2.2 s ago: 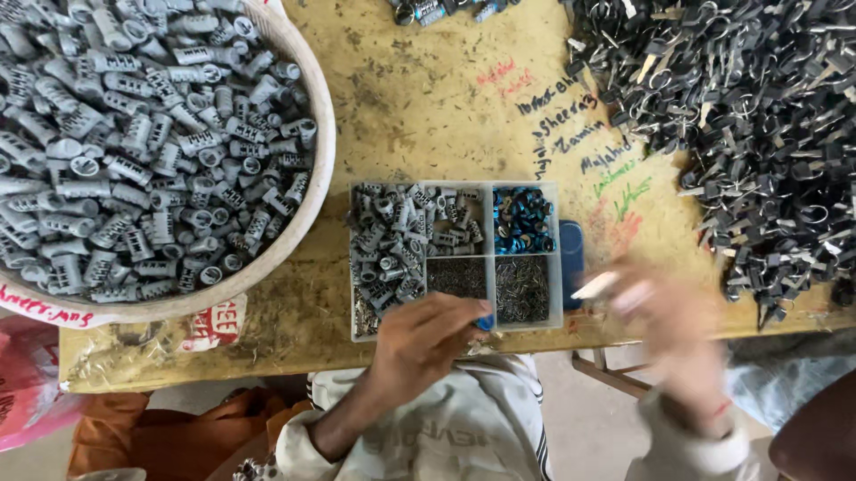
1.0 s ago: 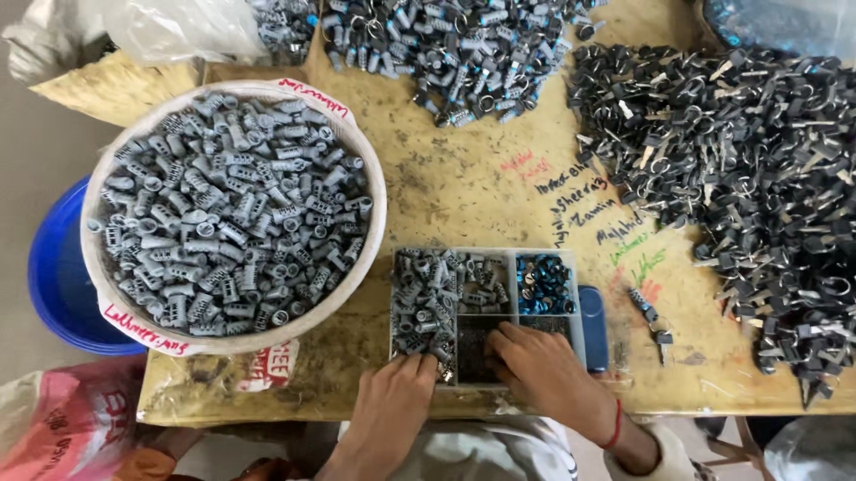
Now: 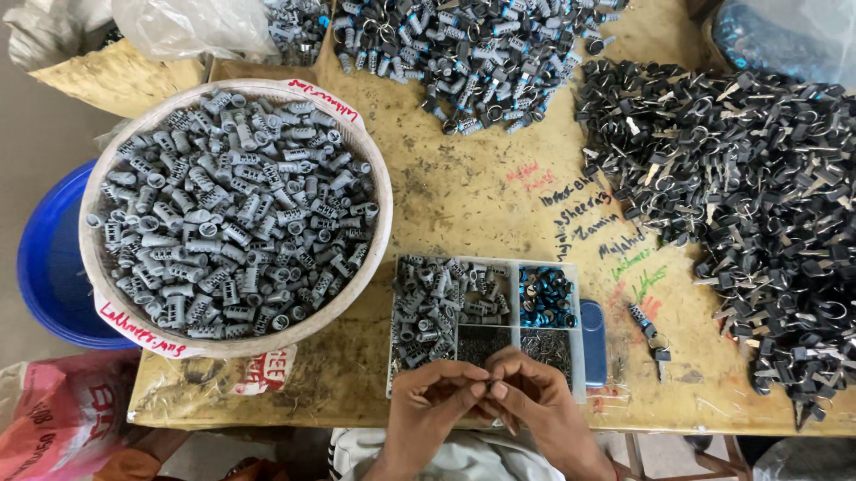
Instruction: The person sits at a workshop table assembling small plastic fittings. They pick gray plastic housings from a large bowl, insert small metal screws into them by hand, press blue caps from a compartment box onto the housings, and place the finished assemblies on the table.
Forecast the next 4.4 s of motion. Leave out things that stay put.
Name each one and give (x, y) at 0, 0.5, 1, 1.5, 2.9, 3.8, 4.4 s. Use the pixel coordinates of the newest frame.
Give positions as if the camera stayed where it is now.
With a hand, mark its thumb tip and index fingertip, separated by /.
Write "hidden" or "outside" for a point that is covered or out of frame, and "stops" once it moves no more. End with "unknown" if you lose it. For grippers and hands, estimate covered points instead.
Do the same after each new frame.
gray slotted housing: (487, 387) (488, 390) (491, 393) (485, 398) (494, 408) (492, 409) (505, 410)
left hand: (478, 387)/(484, 376) (475, 388)/(482, 369) (485, 402)/(488, 400) (485, 392)/(486, 387) (491, 405)/(494, 407) (489, 406)/(488, 409) (500, 409)/(501, 406)
right hand: (496, 384)/(494, 385) (496, 396)/(500, 386) (502, 393)/(496, 369) (554, 366)/(562, 358) (513, 420)/(508, 403) (514, 290)/(509, 274) (548, 306)/(559, 253)

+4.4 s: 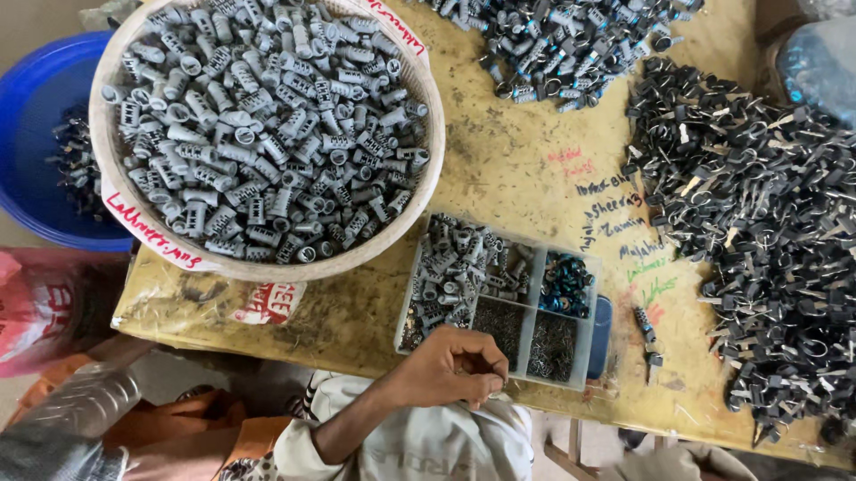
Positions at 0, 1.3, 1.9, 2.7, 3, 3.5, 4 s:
gray slotted housing: (500, 385) (483, 381) (486, 383) (503, 368) (502, 372) (498, 356) (499, 365)
left hand: (496, 383)/(497, 380) (474, 373)/(481, 373) (479, 378)/(482, 378) (489, 369)/(485, 374) (490, 373)/(482, 379) (497, 374)/(491, 359) (491, 373)/(497, 361)
right hand: (585, 293)/(611, 243) (518, 282)/(520, 265) (527, 286)/(522, 266) (528, 372)/(510, 345) (528, 376)/(510, 351) (524, 389)/(507, 345) (579, 271)/(588, 272)

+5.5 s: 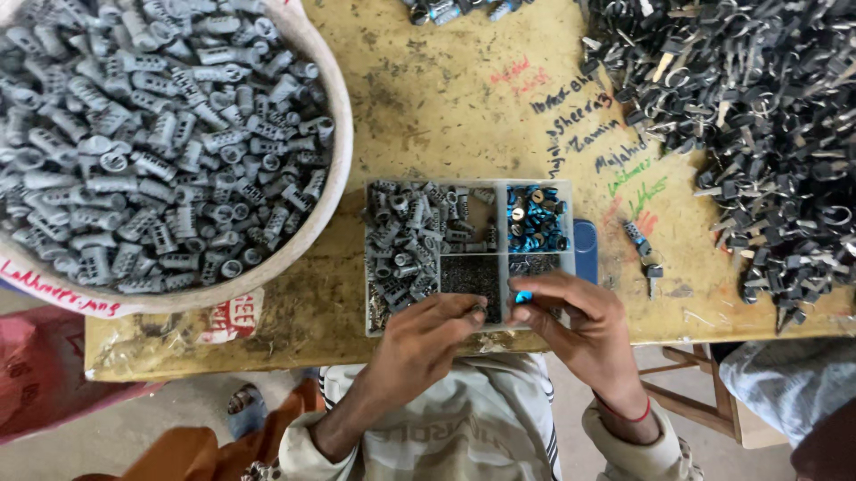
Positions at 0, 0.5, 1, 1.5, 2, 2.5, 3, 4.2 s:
black-headed keys on a ring: (653, 270) (653, 270) (657, 276) (660, 280) (546, 307) (521, 299) hidden hidden
gray slotted housing: (479, 313) (503, 303) (485, 345) (475, 333) (492, 322) (495, 319) hidden hidden
small blue cap: (523, 297) (510, 299) (497, 347) (483, 336) (499, 320) (504, 318) hidden hidden
clear plastic water bottle: (118, 392) (118, 392) (118, 392) (118, 392) (118, 392) (118, 392) (102, 399) (409, 431)
left hand: (462, 336)/(477, 320) (485, 341)/(493, 320) (488, 352)/(491, 329) (472, 339)/(482, 319) (481, 336)/(488, 306) (502, 334)/(499, 307) (311, 412)/(255, 423) (415, 467)/(417, 402)
right hand: (522, 309)/(515, 281) (524, 298)/(522, 291) (609, 290)/(592, 265) (657, 293)/(675, 279) (529, 308)/(578, 301) (516, 331)/(537, 299) (579, 259)/(594, 208) outside/(406, 453)

